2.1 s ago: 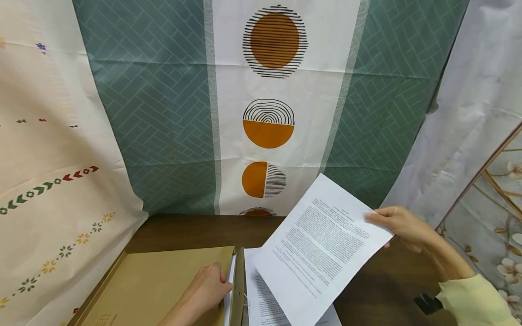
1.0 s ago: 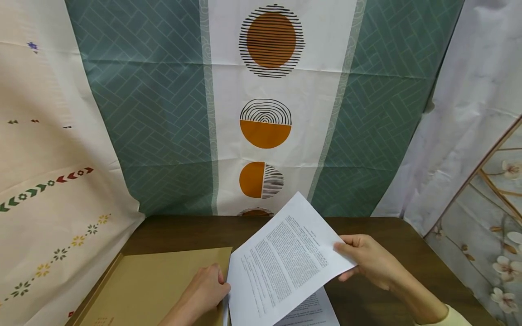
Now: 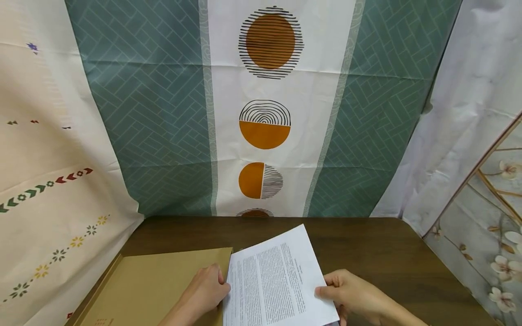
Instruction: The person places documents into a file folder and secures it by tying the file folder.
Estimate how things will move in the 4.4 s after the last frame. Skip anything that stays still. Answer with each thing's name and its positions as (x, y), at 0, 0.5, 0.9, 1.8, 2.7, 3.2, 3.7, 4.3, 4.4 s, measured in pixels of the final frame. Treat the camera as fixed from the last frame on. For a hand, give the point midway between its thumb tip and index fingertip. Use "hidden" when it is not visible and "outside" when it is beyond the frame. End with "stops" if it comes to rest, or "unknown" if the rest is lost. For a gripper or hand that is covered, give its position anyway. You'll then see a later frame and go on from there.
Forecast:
printed white paper sheet: (270, 287) (254, 292) (246, 292) (244, 289) (236, 287) (235, 283) (232, 280) hidden hidden
right hand: (312, 296) (305, 307) (288, 315) (258, 312) (240, 314) (236, 315) (232, 313) (246, 279) (251, 275)

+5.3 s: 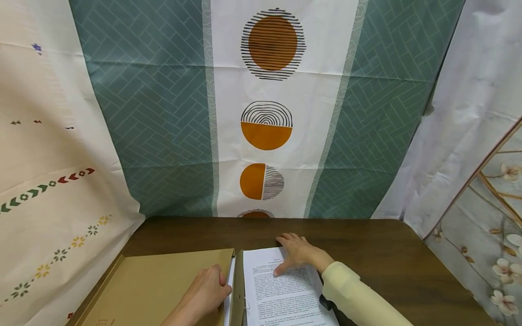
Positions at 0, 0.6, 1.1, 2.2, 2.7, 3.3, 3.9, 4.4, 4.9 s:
printed white paper sheet: (285, 292) (290, 291) (292, 292) (307, 286) (323, 276) (341, 266) (321, 262) (304, 273) (291, 272)
right hand: (274, 256) (279, 259) (283, 259) (320, 261) (348, 251) (371, 243) (355, 245) (338, 255) (325, 258)

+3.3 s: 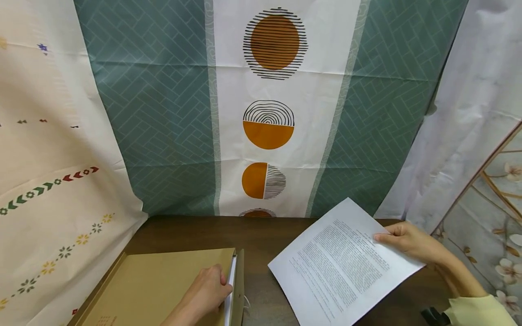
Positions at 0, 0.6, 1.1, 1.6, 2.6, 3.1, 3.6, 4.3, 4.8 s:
printed white paper sheet: (342, 264) (321, 260) (304, 270) (290, 269) (271, 286) (253, 289) (247, 289) (237, 283) (233, 270)
right hand: (373, 242) (357, 244) (339, 254) (327, 257) (308, 283) (290, 299) (265, 303) (236, 303) (236, 300)

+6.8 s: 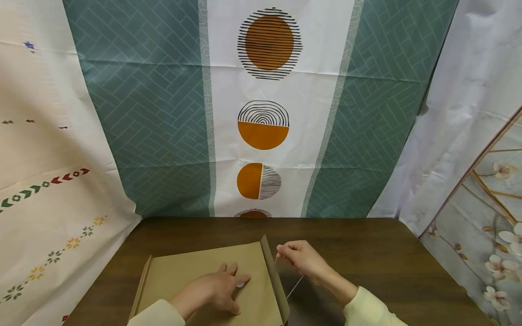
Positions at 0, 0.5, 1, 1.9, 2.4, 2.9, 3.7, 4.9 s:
brown string-tie file folder: (209, 291) (213, 295) (214, 297) (224, 297) (233, 301) (242, 303) (263, 305) (268, 306)
left hand: (242, 296) (250, 296) (261, 291) (277, 293) (279, 289) (261, 280) (259, 285) (263, 286)
right hand: (274, 258) (269, 270) (264, 280) (285, 261) (281, 267) (283, 300) (296, 279) (284, 303)

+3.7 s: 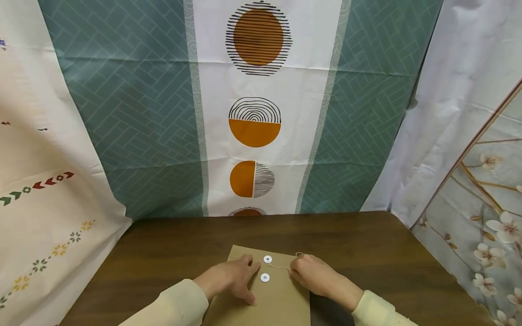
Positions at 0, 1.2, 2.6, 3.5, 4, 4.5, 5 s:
right hand: (291, 276) (281, 301) (253, 261) (268, 256) (275, 265) (282, 280) (279, 291)

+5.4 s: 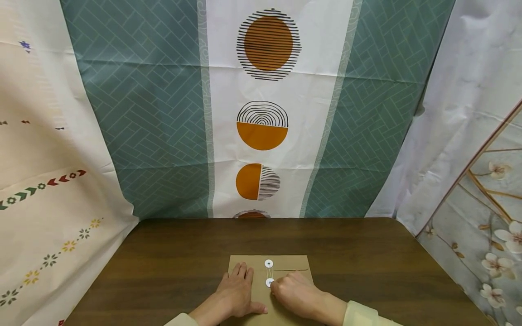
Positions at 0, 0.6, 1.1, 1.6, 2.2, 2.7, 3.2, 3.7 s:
right hand: (275, 295) (269, 288) (261, 280) (263, 275) (277, 278) (278, 289) (273, 296) (270, 301)

